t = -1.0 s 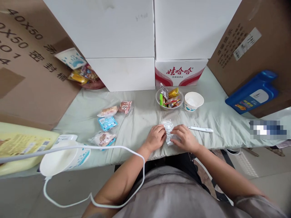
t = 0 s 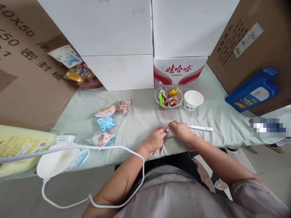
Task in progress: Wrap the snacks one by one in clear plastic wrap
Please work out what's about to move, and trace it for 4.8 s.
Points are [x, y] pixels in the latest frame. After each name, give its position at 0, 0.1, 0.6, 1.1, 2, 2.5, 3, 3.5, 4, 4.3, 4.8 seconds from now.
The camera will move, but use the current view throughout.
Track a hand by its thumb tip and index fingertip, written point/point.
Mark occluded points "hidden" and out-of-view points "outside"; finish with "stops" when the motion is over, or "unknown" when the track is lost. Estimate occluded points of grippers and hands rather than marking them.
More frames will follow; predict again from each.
red-brown snack in clear wrap: [124, 107] [124, 107] [124, 107] [124, 107] [124, 107] [125, 104] [160, 127] [159, 129] [161, 131] [168, 131] [169, 134]
white pen-shaped utility knife: [201, 128] [201, 128] [201, 128] [201, 128] [201, 128] [199, 130] [198, 129] [164, 133] [198, 131] stops
left hand: [163, 136]/[169, 137] [163, 135]/[169, 136] [167, 135]/[169, 136] [166, 135]/[167, 131] [163, 133]/[165, 131] [132, 108]/[130, 101] [158, 129]/[156, 121] [163, 137]/[158, 123] [158, 132]/[160, 126] [141, 129]/[145, 128] [163, 133]/[166, 129]
right hand: [169, 127]/[169, 126] [168, 126]/[169, 126] [171, 124]/[171, 123] [170, 133]/[166, 131] [191, 112]/[190, 112] [197, 130]/[197, 127] [197, 130]/[197, 127] [166, 134]/[163, 129] [174, 135]/[176, 122] [182, 130]/[176, 127] [176, 132]/[175, 132]

